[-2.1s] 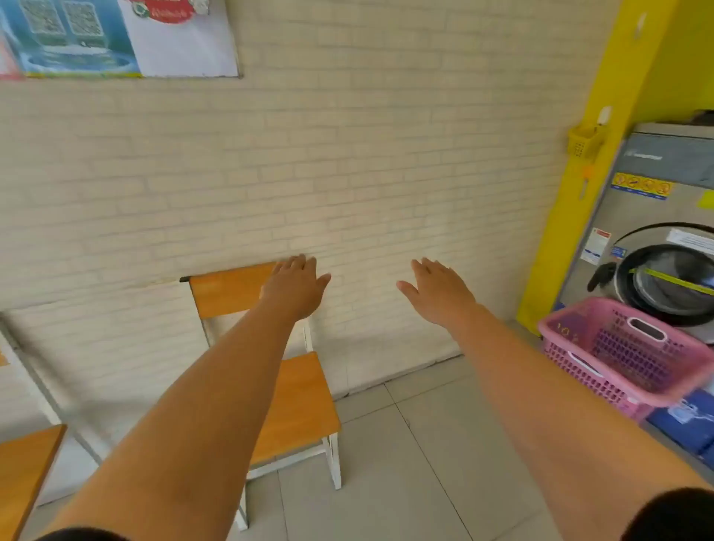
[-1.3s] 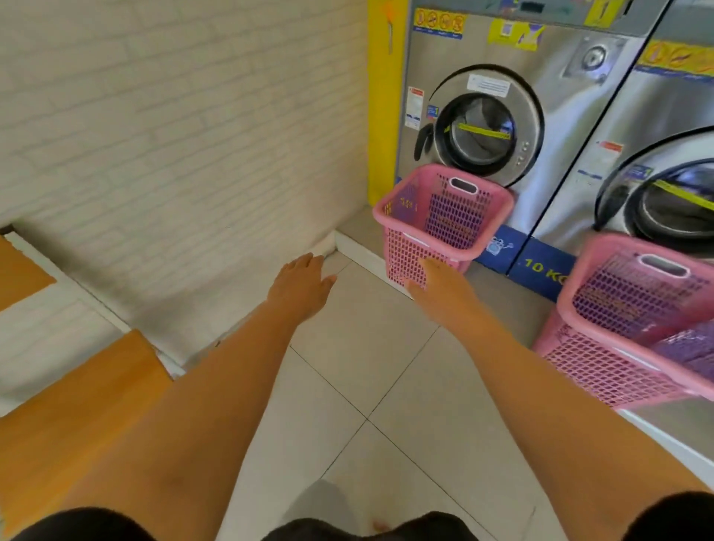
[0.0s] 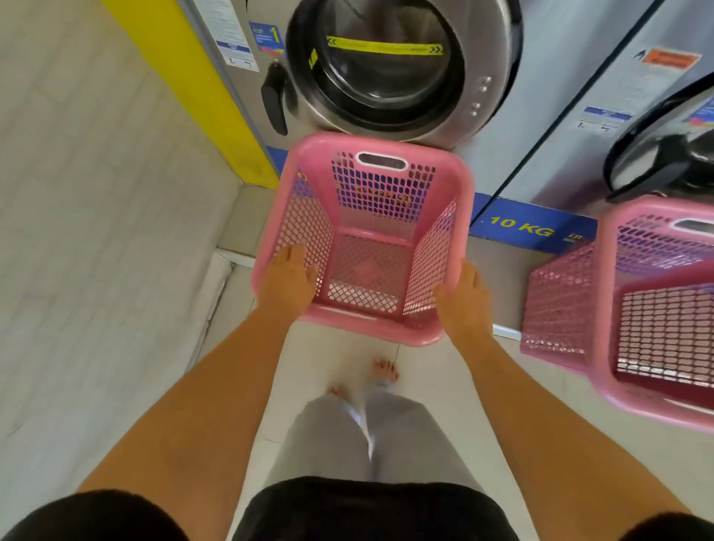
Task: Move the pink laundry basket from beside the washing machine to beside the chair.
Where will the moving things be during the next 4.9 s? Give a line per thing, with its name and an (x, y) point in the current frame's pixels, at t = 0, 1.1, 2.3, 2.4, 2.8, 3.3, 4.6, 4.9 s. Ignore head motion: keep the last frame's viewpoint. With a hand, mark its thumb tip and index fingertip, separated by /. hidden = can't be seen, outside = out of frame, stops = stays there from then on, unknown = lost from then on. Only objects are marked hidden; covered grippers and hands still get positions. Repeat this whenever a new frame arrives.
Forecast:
pink laundry basket: (366, 243) (370, 245) (255, 345) (234, 371) (178, 472) (184, 474) (194, 454) (177, 453)
left hand: (312, 266)/(298, 247) (285, 235)/(291, 204) (112, 477)/(86, 442) (81, 536)/(52, 502) outside outside outside outside
right hand: (440, 287)/(462, 268) (448, 261)/(462, 226) (305, 320)/(281, 285) (270, 352)/(242, 318) (157, 466)/(117, 448) (134, 467)/(98, 458) (148, 473)/(127, 454) (126, 514)/(116, 482)

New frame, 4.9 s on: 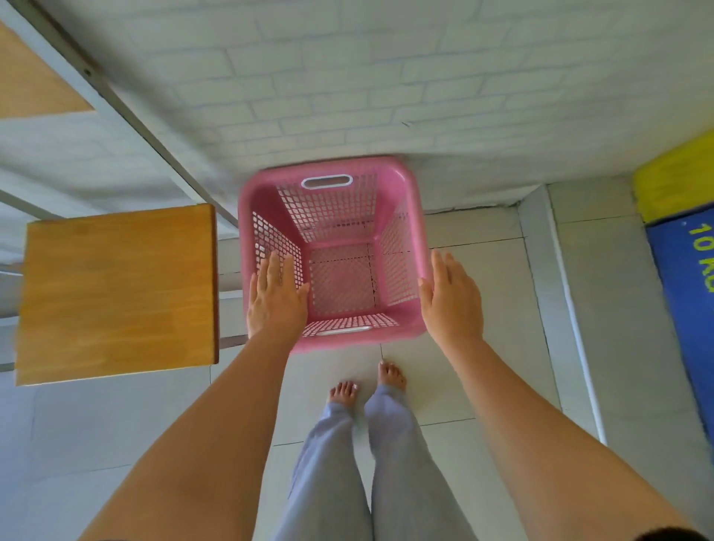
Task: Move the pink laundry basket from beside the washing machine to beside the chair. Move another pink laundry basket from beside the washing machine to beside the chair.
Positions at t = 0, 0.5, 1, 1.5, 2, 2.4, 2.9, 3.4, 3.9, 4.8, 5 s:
pink laundry basket: outside outside outside outside outside outside outside outside outside outside (607, 525)
left hand: (303, 280)/(285, 254) (386, 326)/(379, 280) outside/(637, 487) outside outside outside outside outside outside outside outside
right hand: (425, 281)/(439, 253) (542, 413)/(573, 382) outside outside outside outside outside outside outside outside outside

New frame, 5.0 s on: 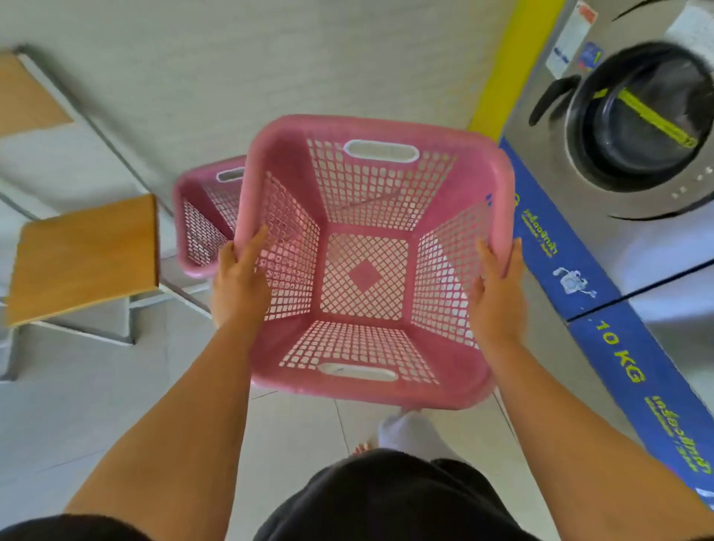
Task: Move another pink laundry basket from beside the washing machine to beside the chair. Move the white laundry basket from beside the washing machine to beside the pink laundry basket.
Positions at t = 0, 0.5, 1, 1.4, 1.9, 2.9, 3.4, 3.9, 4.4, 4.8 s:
pink laundry basket: (370, 263) (243, 141) (209, 158) (221, 183) (241, 206) (248, 212) stops
left hand: (256, 275)/(265, 230) (120, 193)/(101, 145) (107, 180)/(95, 144) (133, 192)/(131, 164) (171, 217)/(171, 195) (186, 188)/(180, 180) (236, 205)/(244, 191) (411, 324)/(427, 304) outside outside
right hand: (480, 283)/(480, 243) (344, 141)/(338, 98) (280, 132)/(269, 103) (277, 156)/(270, 135) (288, 181)/(282, 164) (270, 181)/(282, 169) (323, 243)/(348, 235) (473, 448)/(507, 450) outside outside

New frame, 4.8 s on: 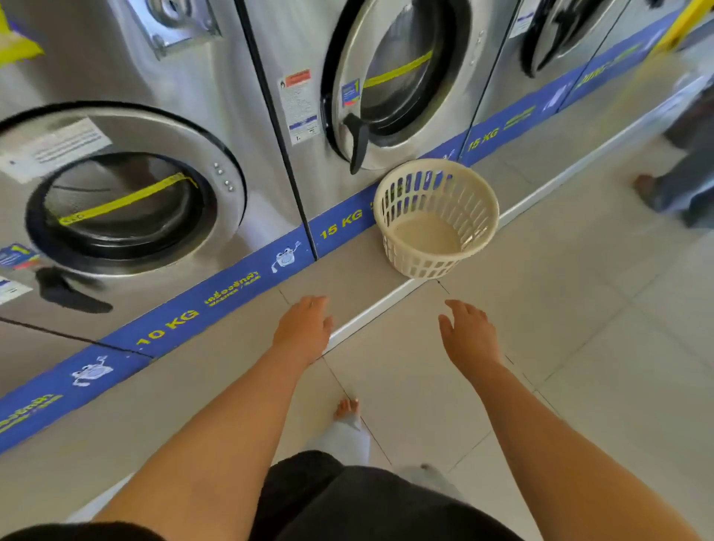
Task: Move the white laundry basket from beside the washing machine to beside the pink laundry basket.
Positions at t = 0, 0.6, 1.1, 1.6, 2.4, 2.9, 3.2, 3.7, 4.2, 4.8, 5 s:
round white laundry basket: (433, 219) (433, 219) (433, 219) (430, 217) (422, 245) (353, 336) (281, 426) outside outside outside outside
left hand: (328, 316)/(323, 297) (410, 224)/(398, 216) (413, 217)/(399, 214) (396, 227)/(383, 216) (375, 262)/(363, 247) (296, 422)/(270, 401) outside outside outside outside outside
right hand: (445, 315)/(450, 301) (502, 214)/(501, 209) (494, 199)/(496, 191) (480, 200)/(485, 179) (488, 221)/(477, 198) (426, 280)/(401, 252) (339, 333)/(302, 313) (165, 421)/(111, 421) outside outside outside

